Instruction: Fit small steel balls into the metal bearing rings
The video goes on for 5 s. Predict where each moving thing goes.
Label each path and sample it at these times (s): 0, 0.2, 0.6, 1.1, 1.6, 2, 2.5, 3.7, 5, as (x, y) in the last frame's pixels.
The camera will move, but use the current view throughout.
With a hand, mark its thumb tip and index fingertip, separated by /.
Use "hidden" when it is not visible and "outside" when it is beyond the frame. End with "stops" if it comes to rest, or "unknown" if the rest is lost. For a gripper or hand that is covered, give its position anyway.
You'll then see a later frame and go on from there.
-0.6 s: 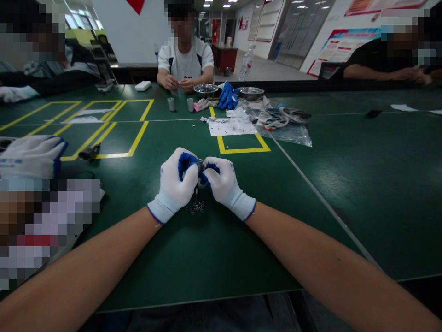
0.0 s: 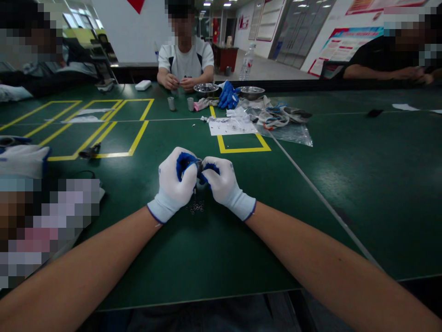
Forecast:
metal bearing ring assembly: (198, 169) (192, 167) (168, 151) (168, 151) (167, 144) (172, 151) (170, 152) (161, 123) hidden
left hand: (194, 162)/(196, 163) (186, 158)/(188, 157) (162, 146)/(163, 145) (161, 145)/(161, 144) (171, 153)/(168, 136) (176, 160)/(176, 146) (182, 166)/(174, 157) (179, 129)/(164, 125) unknown
right hand: (202, 170)/(205, 179) (199, 168)/(198, 178) (191, 167)/(186, 169) (192, 155)/(184, 167) (196, 156)/(185, 169) (195, 157)/(185, 170) (195, 156)/(184, 173) (203, 149)/(186, 169) (202, 159)/(186, 174)

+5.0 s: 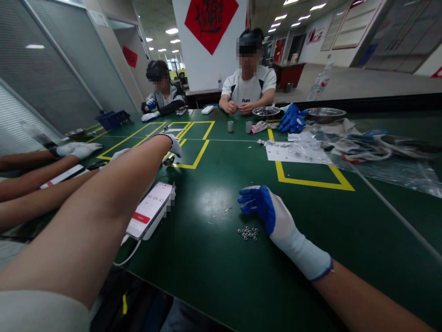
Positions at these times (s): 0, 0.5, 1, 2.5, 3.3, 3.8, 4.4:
metal bearing ring assembly: (169, 160) hidden hidden (273, 181) (273, 181) (273, 180) (270, 180)
right hand: (264, 185)/(242, 194) (264, 187)/(243, 195) (257, 189)/(247, 191) (260, 185)/(265, 176) stops

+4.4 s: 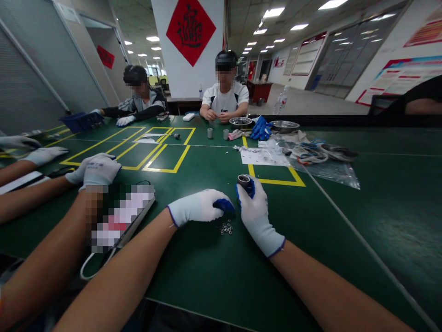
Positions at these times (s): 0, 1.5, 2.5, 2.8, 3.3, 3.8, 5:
metal bearing ring assembly: (244, 182) (234, 189) (232, 189) (232, 188) (243, 186) (246, 186) (237, 190)
left hand: (222, 215)/(231, 212) (234, 194)/(228, 200) (231, 192)/(228, 193) (231, 192)/(228, 192) (219, 192)/(226, 188) (222, 219)/(236, 221) (232, 192)/(232, 192)
right hand: (238, 183)/(239, 178) (228, 201)/(227, 188) (227, 200)/(227, 185) (227, 201)/(227, 184) (235, 189)/(237, 180) (239, 190)/(238, 183) (230, 196)/(229, 189)

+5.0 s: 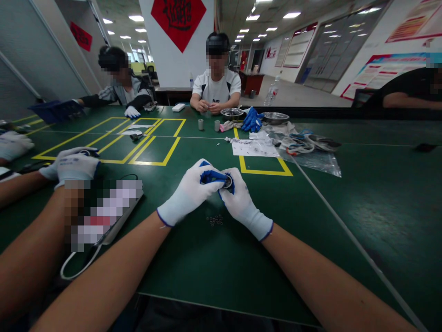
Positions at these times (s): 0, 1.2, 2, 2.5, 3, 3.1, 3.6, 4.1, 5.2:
metal bearing ring assembly: (227, 182) (223, 185) (235, 177) (239, 175) (238, 173) (237, 173) (236, 174) (229, 178) (225, 185)
left hand: (223, 184)/(222, 184) (222, 188)/(217, 189) (216, 193)/(215, 191) (217, 219)/(215, 212) (214, 210)/(214, 208) (212, 208)/(214, 207) (211, 214)/(214, 209) (214, 179)/(218, 175) (222, 188)/(222, 192)
right hand: (220, 188)/(219, 180) (216, 191)/(216, 184) (229, 182)/(228, 174) (232, 178)/(233, 170) (232, 177)/(232, 171) (232, 177)/(232, 172) (230, 177)/(229, 173) (224, 183)/(222, 176) (215, 193)/(217, 181)

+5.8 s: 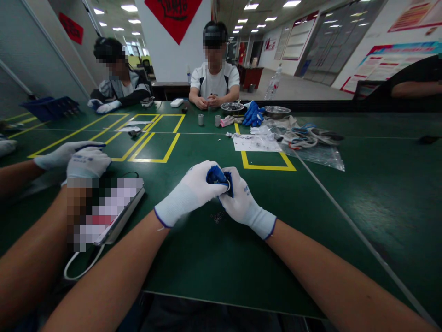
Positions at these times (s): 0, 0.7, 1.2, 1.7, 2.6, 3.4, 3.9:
metal bearing ring assembly: (225, 184) (231, 179) (230, 177) (198, 168) (199, 172) (194, 158) (191, 145)
left hand: (226, 187)/(221, 183) (226, 183)/(230, 171) (230, 188)/(232, 173) (198, 175)/(199, 167) (201, 176)/(198, 165) (212, 174)/(199, 164) (209, 155)/(195, 150)
right hand: (218, 192)/(219, 180) (222, 184)/(228, 168) (218, 185)/(232, 154) (227, 175)/(237, 154) (225, 178)/(228, 162) stops

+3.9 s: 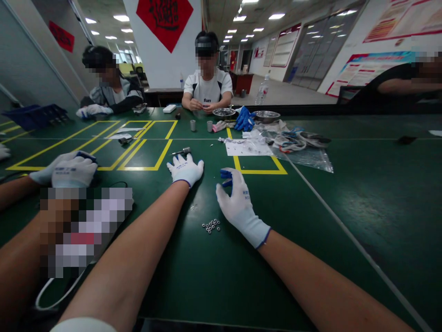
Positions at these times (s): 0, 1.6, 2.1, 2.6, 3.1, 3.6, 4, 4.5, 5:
metal bearing ring assembly: (184, 151) hidden hidden hidden (203, 177) (207, 171) (207, 175) (209, 178) (208, 172)
right hand: (218, 185)/(220, 172) (216, 185)/(211, 191) (217, 182)/(213, 187) (229, 176)/(235, 165) (219, 176)/(209, 175) (212, 186)/(207, 179) (210, 189)/(211, 189) (213, 187)/(212, 187) (213, 185)/(214, 183)

